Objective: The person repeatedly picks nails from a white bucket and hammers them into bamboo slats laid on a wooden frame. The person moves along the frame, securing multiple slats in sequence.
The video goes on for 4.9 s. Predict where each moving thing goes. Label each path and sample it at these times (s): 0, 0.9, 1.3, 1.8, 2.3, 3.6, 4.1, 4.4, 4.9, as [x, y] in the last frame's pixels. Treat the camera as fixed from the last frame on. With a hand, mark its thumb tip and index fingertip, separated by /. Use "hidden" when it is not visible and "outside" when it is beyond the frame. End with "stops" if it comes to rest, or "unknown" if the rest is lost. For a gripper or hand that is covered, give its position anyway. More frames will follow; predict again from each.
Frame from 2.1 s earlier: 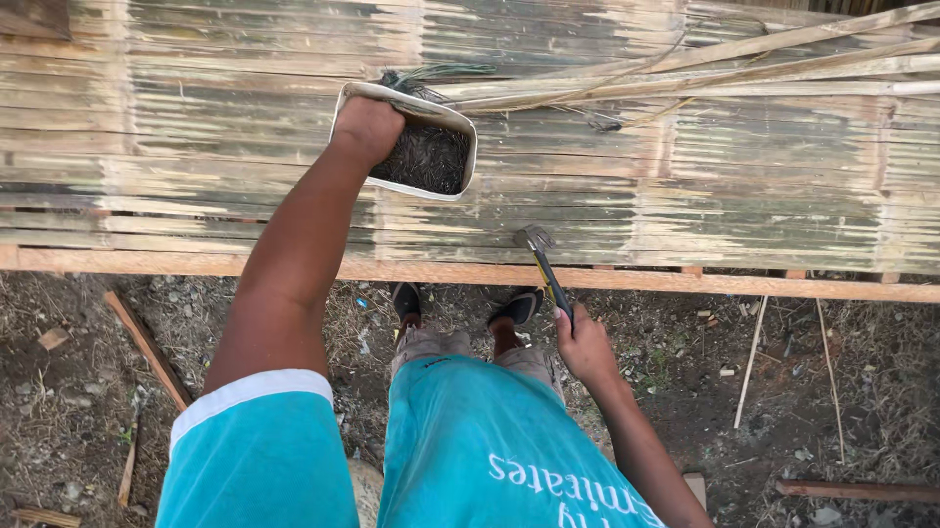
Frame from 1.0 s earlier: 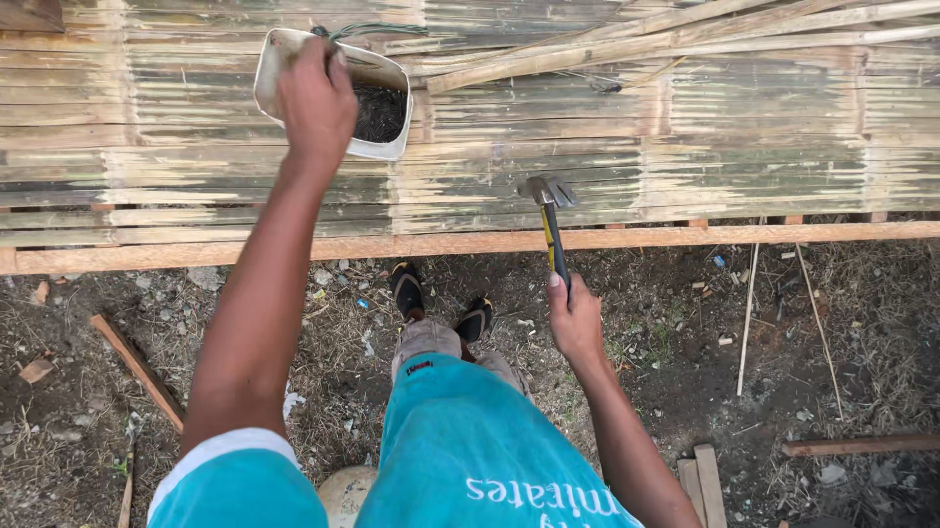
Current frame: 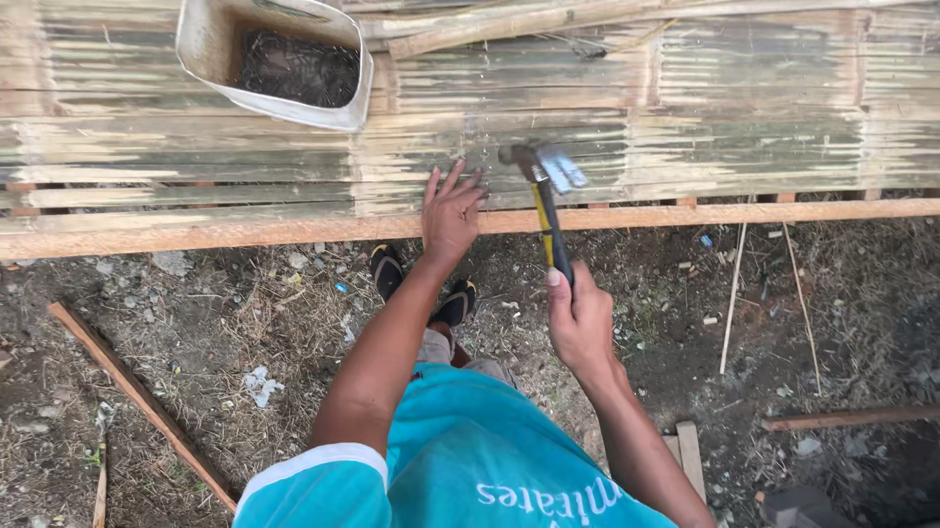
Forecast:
claw hammer with yellow and black handle: [548, 214] [584, 224] [569, 264] [514, 235] [512, 223] [444, 205] [471, 193] [431, 226] [433, 237]
left hand: [473, 201]/[483, 190] [411, 156]/[425, 132] [369, 98]/[355, 58] [293, 41]/[274, 24] [325, 55]/[332, 58] [387, 183]/[389, 147] [330, 26]/[324, 8] [333, 49]/[329, 31] [356, 138]/[356, 131]
right hand: [554, 280]/[560, 292] [564, 275]/[558, 280] [544, 290]/[540, 289] [506, 270]/[507, 289] [495, 268]/[490, 290] [446, 243]/[462, 252] [454, 245]/[455, 258] [427, 254]/[445, 265] [434, 279]/[447, 292]

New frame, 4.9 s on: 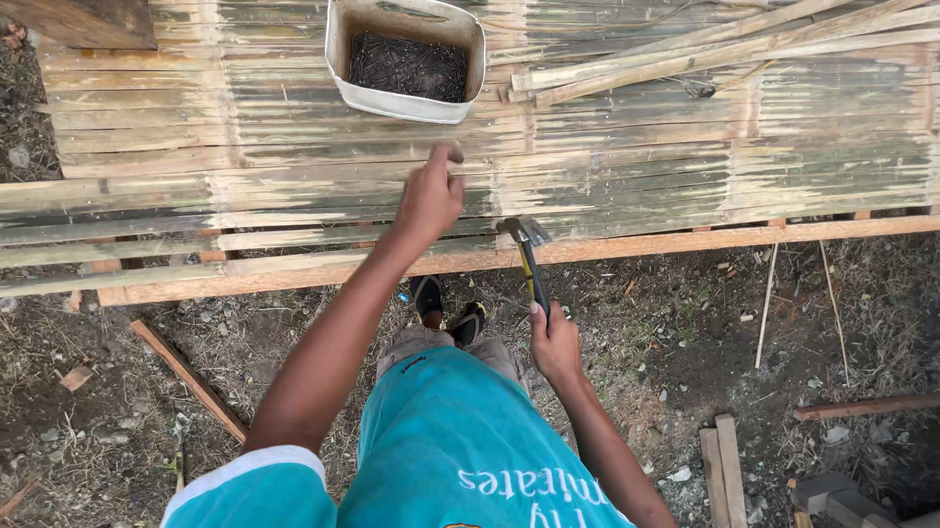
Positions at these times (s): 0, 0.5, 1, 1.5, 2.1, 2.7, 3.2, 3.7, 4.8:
claw hammer with yellow and black handle: [529, 264] [524, 268] [518, 271] [551, 280] [542, 251] [527, 246] [533, 239] [517, 265] [532, 293]
left hand: [465, 174]/[464, 166] [472, 222]/[477, 215] [465, 228]/[474, 222] [438, 232]/[433, 198] [444, 229]/[436, 195] [422, 61]/[423, 48] [422, 39]/[412, 30] [463, 222]/[461, 214] [425, 246]/[428, 233]
right hand: [534, 306]/[542, 317] [532, 306]/[536, 324] [523, 303]/[528, 317] [529, 311]/[529, 319] [534, 294]/[540, 302] [525, 286]/[534, 294] [538, 288]/[536, 308] [525, 301]/[531, 314] [544, 343]/[547, 344]

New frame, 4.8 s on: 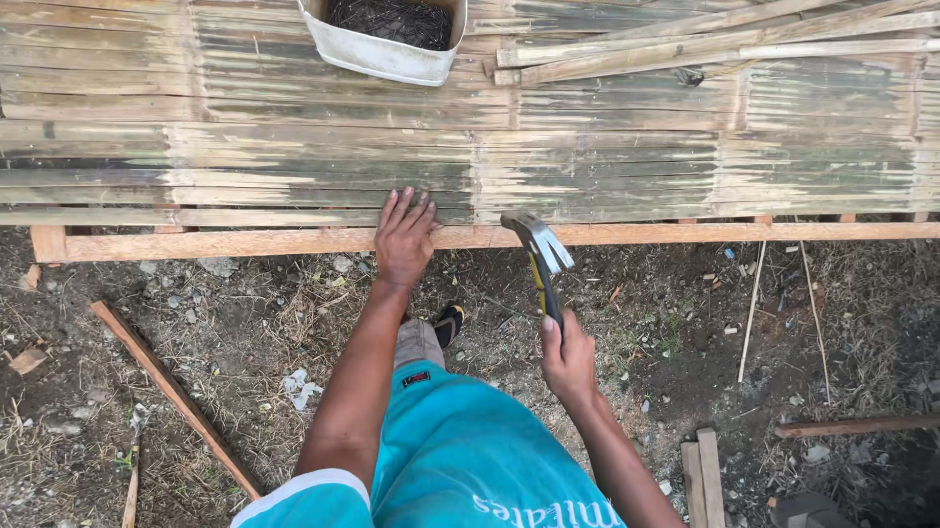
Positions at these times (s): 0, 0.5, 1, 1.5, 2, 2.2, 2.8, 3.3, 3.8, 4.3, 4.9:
claw hammer with yellow and black handle: [542, 277] [583, 364] [519, 224] [517, 222] [524, 225] [525, 228] [534, 229] [509, 212] [497, 196] [452, 240] [467, 218]
white plastic nail bucket: [385, 32] [385, 32] [385, 32] [385, 32] [385, 32] [385, 32] [430, 56] [424, 59] [474, 46] stops
left hand: [433, 223]/[438, 210] [431, 213]/[435, 213] [429, 208]/[436, 214] [440, 197]/[437, 193] [414, 36]/[420, 27] [436, 53]/[442, 46] [422, 45]/[424, 34] [426, 123]/[432, 116] [389, 196]/[390, 187] [411, 185]/[412, 179] [416, 184]/[416, 179]
right hand: [552, 328]/[554, 332] [554, 331]/[541, 318] [534, 273]/[539, 285] [525, 260]/[533, 274] [530, 258]/[541, 281] [533, 264]/[538, 295] [538, 267]/[550, 288] [514, 238]/[544, 253] [495, 216]/[504, 236] [449, 282]/[459, 296] [452, 288]/[453, 300]

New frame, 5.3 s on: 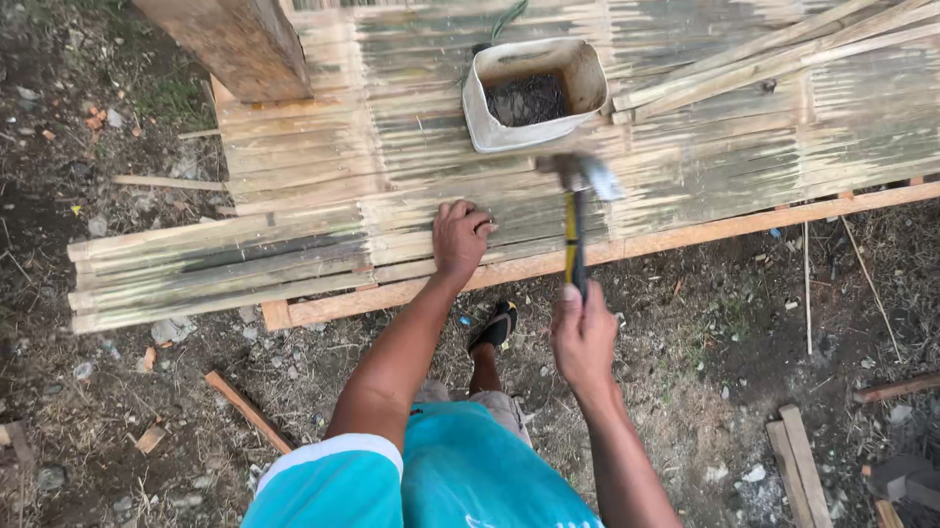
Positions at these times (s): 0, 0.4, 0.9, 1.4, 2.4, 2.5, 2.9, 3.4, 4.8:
claw hammer with yellow and black handle: [574, 229] [542, 241] [575, 204] [541, 240] [534, 251] [517, 237] [421, 253] [408, 249] [419, 271]
left hand: [487, 228]/[486, 215] [459, 228]/[470, 201] [460, 262]/[451, 228] [463, 169]/[469, 155] [518, 86]/[513, 82] [473, 104]/[465, 102] [338, 248]/[333, 241] [347, 242]/[347, 235] [343, 254]/[339, 218]
right hand: [565, 295]/[564, 305] [553, 285]/[563, 301] [585, 269]/[585, 282] [566, 279]/[574, 293] [558, 271]/[567, 273] [549, 264]/[562, 274] [451, 272]/[473, 289] [434, 284]/[454, 290] [423, 332]/[429, 323]

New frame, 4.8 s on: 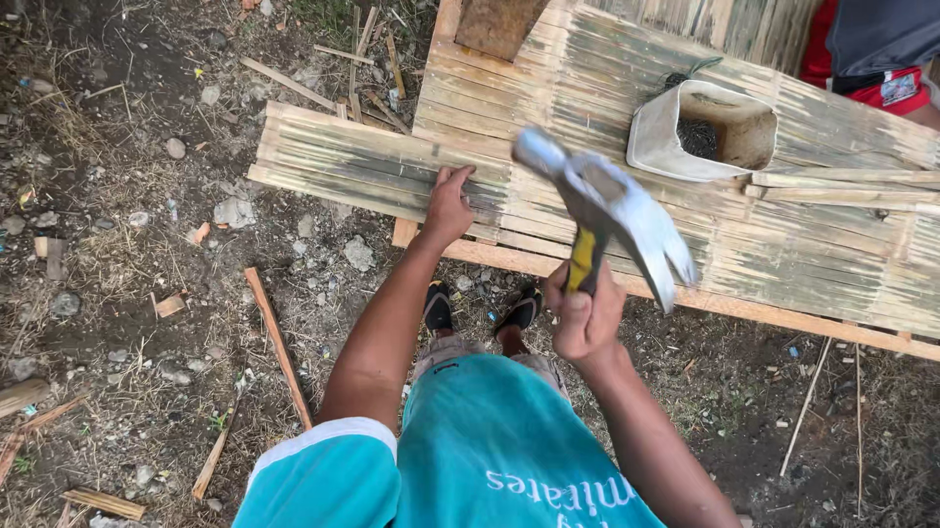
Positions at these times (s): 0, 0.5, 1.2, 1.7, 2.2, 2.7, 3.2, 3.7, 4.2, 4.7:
claw hammer with yellow and black handle: [590, 242] [547, 263] [637, 270] [642, 270] [600, 248] [454, 248] [429, 240] [433, 247] [460, 258] [625, 272]
left hand: [460, 200]/[473, 168] [453, 198]/[464, 171] [666, 188]/[665, 176] [685, 164]/[685, 159] [575, 175]/[571, 165] [380, 211]/[380, 199] [389, 215]/[396, 213] [386, 229]/[384, 208] [386, 235]/[389, 211] [616, 210]/[628, 199]
right hand: [579, 295]/[566, 290] [544, 296]/[538, 287] [650, 307]/[648, 322] [655, 304]/[651, 315] [609, 283]/[616, 295] [471, 277]/[490, 286] [443, 280]/[463, 285] [452, 278]/[467, 269] [474, 289]/[484, 286] [626, 306]/[628, 324]

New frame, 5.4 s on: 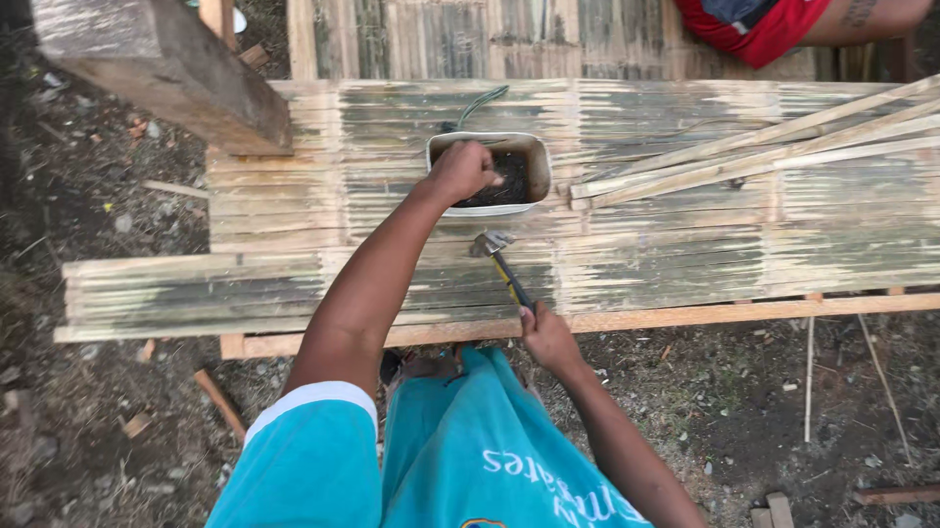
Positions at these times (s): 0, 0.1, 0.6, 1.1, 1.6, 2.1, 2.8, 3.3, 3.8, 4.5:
claw hammer with yellow and black handle: [507, 274] [494, 263] [405, 310] [450, 306] [482, 305] [504, 303] [465, 291] [479, 280] [497, 278] [512, 300]
left hand: [498, 181]/[485, 173] [480, 161]/[471, 156] [286, 278]/[280, 274] [384, 275]/[382, 271] [439, 271]/[443, 269] [438, 288]/[431, 256] [407, 283]/[417, 248] [396, 283]/[410, 245] [405, 224]/[406, 202] [500, 181]/[500, 176]
right hand: [522, 301]/[533, 311] [510, 299]/[524, 309] [428, 349]/[448, 351] [456, 351]/[473, 363] [487, 356]/[496, 365] [513, 363]/[521, 368] [478, 328]/[501, 335] [498, 327]/[505, 337] [513, 328]/[526, 336] [521, 333]/[529, 344]

